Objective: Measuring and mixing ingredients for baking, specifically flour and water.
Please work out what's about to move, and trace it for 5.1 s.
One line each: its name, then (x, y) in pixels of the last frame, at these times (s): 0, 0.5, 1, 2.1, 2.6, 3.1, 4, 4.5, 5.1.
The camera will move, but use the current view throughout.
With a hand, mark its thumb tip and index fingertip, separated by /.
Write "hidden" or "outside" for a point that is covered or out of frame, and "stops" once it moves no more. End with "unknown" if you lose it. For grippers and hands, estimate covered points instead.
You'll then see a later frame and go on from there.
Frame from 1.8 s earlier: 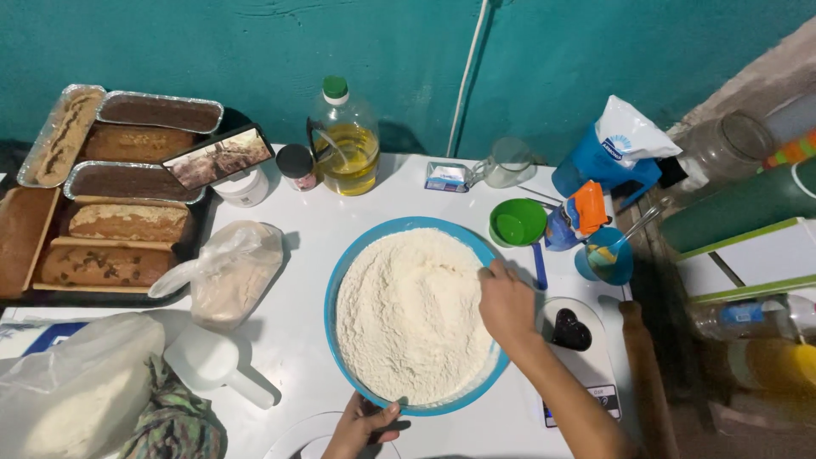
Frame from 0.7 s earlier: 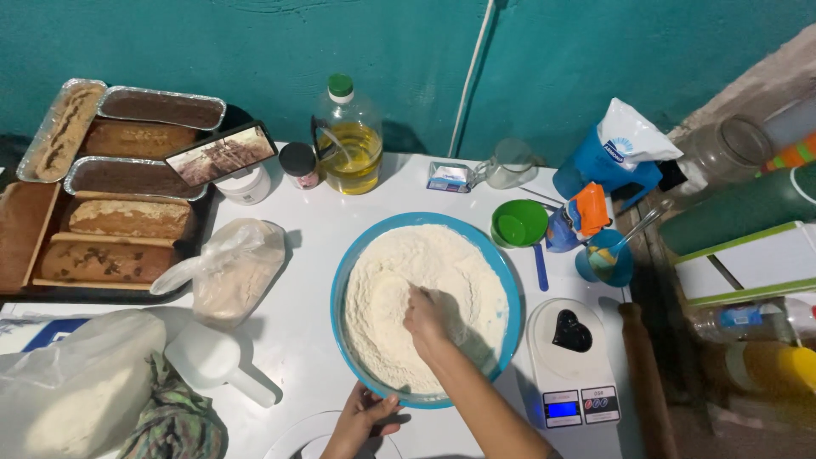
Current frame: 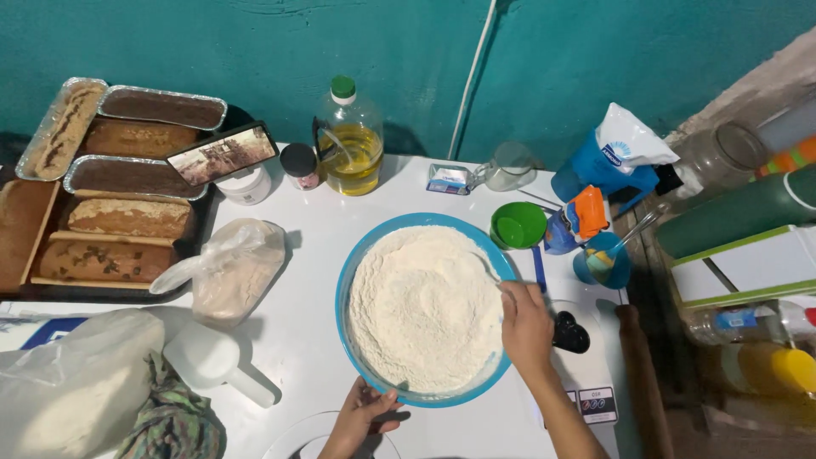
blue bowl of flour: (427, 310) (428, 310) (427, 309) (421, 313) (424, 317) (425, 315) (424, 313) (409, 308) (417, 315)
metal spoon: (490, 272) (415, 284) (484, 287) (482, 357) (490, 357) (493, 366) (507, 336) (528, 307) (519, 305)
left hand: (394, 389)/(383, 381) (393, 388)/(382, 381) (391, 388)/(382, 380) (379, 384)/(351, 357) (378, 392)/(349, 366) (377, 390)/(351, 367) (377, 386)/(352, 368) (339, 368)/(322, 346) (360, 382)/(340, 365)
right hand: (502, 297)/(500, 285) (442, 301)/(440, 295) (498, 302)/(494, 295) (497, 390)/(500, 388) (505, 391)/(511, 389) (511, 395)/(514, 390) (519, 372)/(522, 370) (528, 331)/(527, 328) (502, 366)/(522, 326)

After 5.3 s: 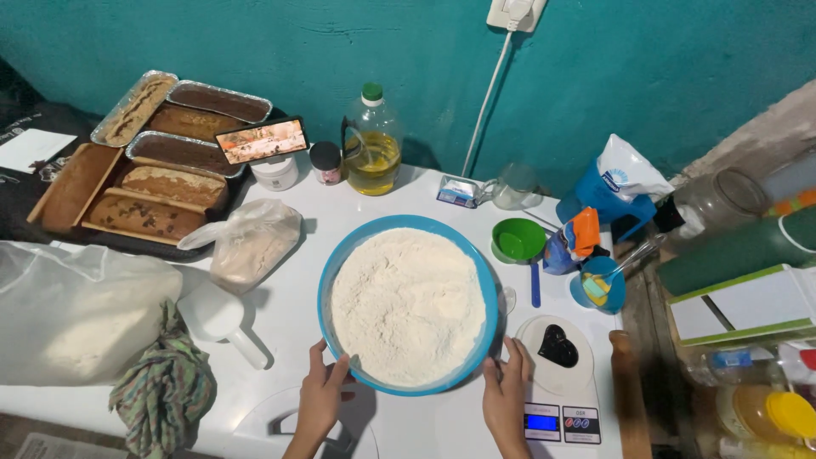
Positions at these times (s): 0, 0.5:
right hand: (487, 363)/(507, 338) (484, 362)/(482, 355)

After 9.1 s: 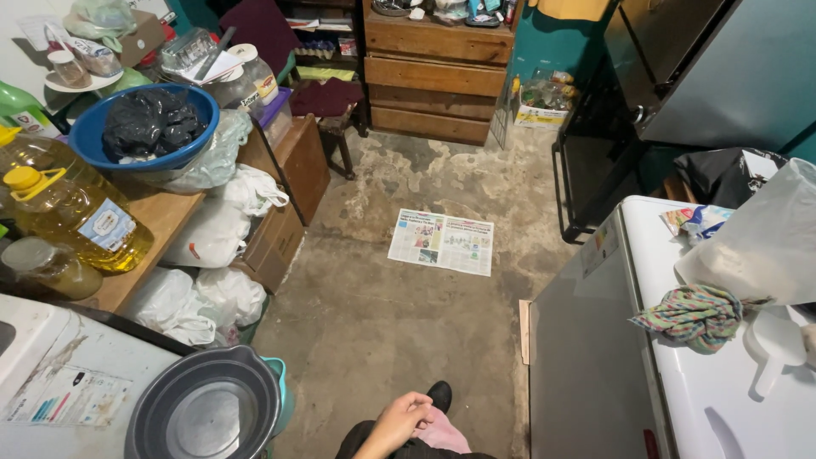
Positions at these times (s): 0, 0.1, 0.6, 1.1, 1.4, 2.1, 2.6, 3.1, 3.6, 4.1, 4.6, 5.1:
left hand: (426, 406)/(430, 403) (427, 406)/(430, 403) (434, 404)/(437, 402) (457, 419)/(462, 416) (464, 423)/(468, 424) outside outside outside outside outside unknown

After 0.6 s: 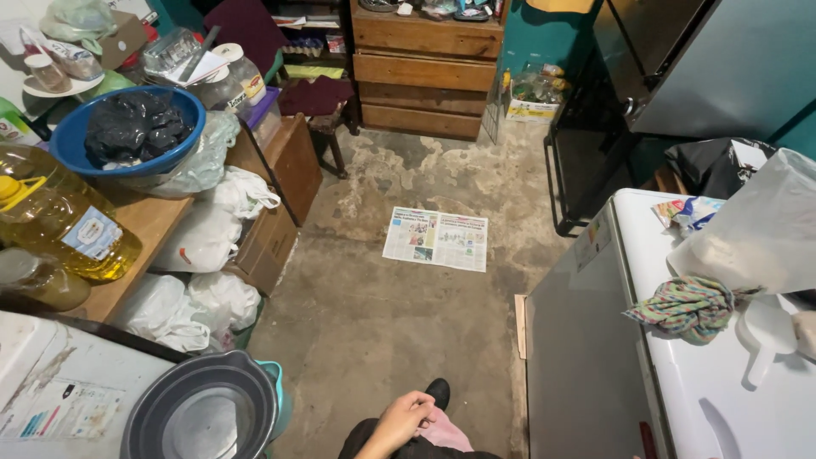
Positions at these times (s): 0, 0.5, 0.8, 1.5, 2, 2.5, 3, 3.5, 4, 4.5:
left hand: (429, 405)/(433, 404) (453, 420)/(458, 417) (461, 423)/(464, 424) outside outside outside outside outside unknown

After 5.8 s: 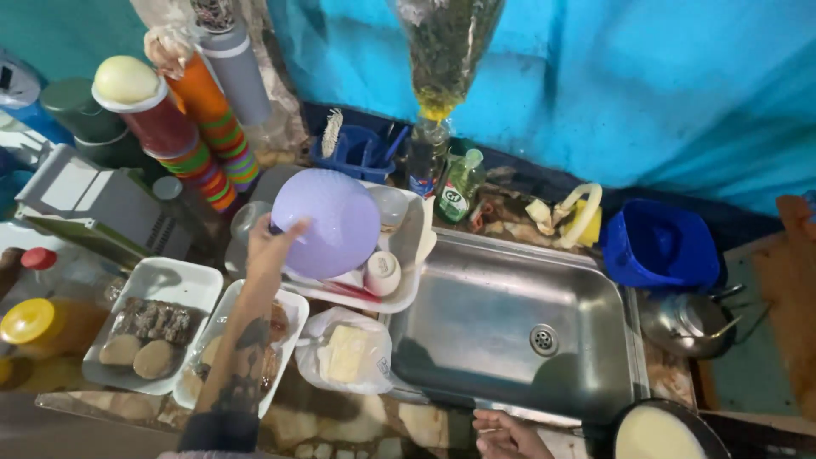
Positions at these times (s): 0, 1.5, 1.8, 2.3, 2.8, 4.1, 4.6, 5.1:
purple plastic bowl: (325, 223) (523, 328) (504, 344) (486, 371) (463, 430) outside stops
clear plastic measuring jug: (249, 233) (261, 227) (252, 227) (294, 243) (368, 347) (485, 384) (518, 372) (489, 353)
metal kettle: (686, 324) (686, 324) (686, 324) (686, 324) (686, 324) (686, 324) (686, 324) (710, 314)
left hand: (303, 219)/(284, 211) (281, 229)/(256, 237) (264, 234)/(254, 241) (257, 286)/(270, 280) (335, 383)/(347, 376) (469, 438)/(462, 404) (477, 383)/(511, 357) (460, 376)/(486, 340)
right hand: (482, 438)/(478, 414) (535, 385)/(522, 364) (535, 396)/(532, 371) (530, 411)/(528, 379) (516, 455)/(511, 430) (496, 443)/(550, 345) (713, 287)/(730, 286) (726, 279)/(718, 278)

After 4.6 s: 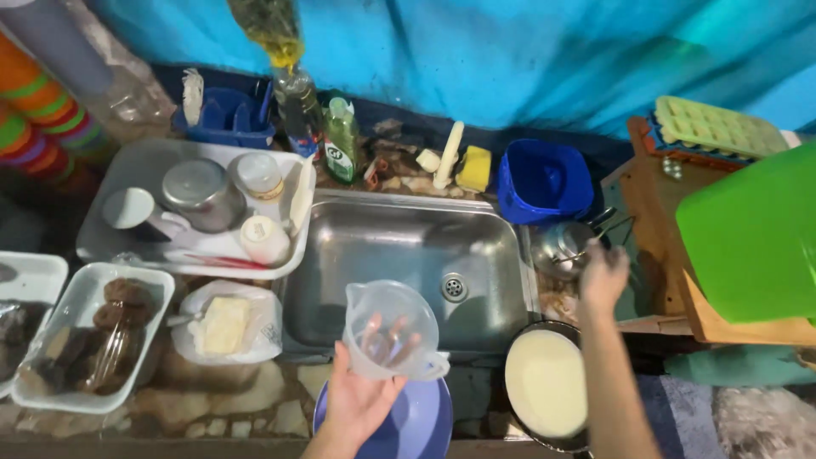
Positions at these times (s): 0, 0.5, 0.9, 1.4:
clear plastic measuring jug: (391, 330) (357, 313) (386, 279) (432, 242)
metal kettle: (566, 249) (568, 268) (613, 256) (693, 230)
left hand: (336, 343)/(382, 316) (310, 336)/(347, 300) (338, 303)/(367, 267) (376, 269)/(409, 228)
right hand: (591, 244)/(608, 242) (607, 236)/(600, 235) (639, 183)/(642, 172) (592, 112)/(573, 95)

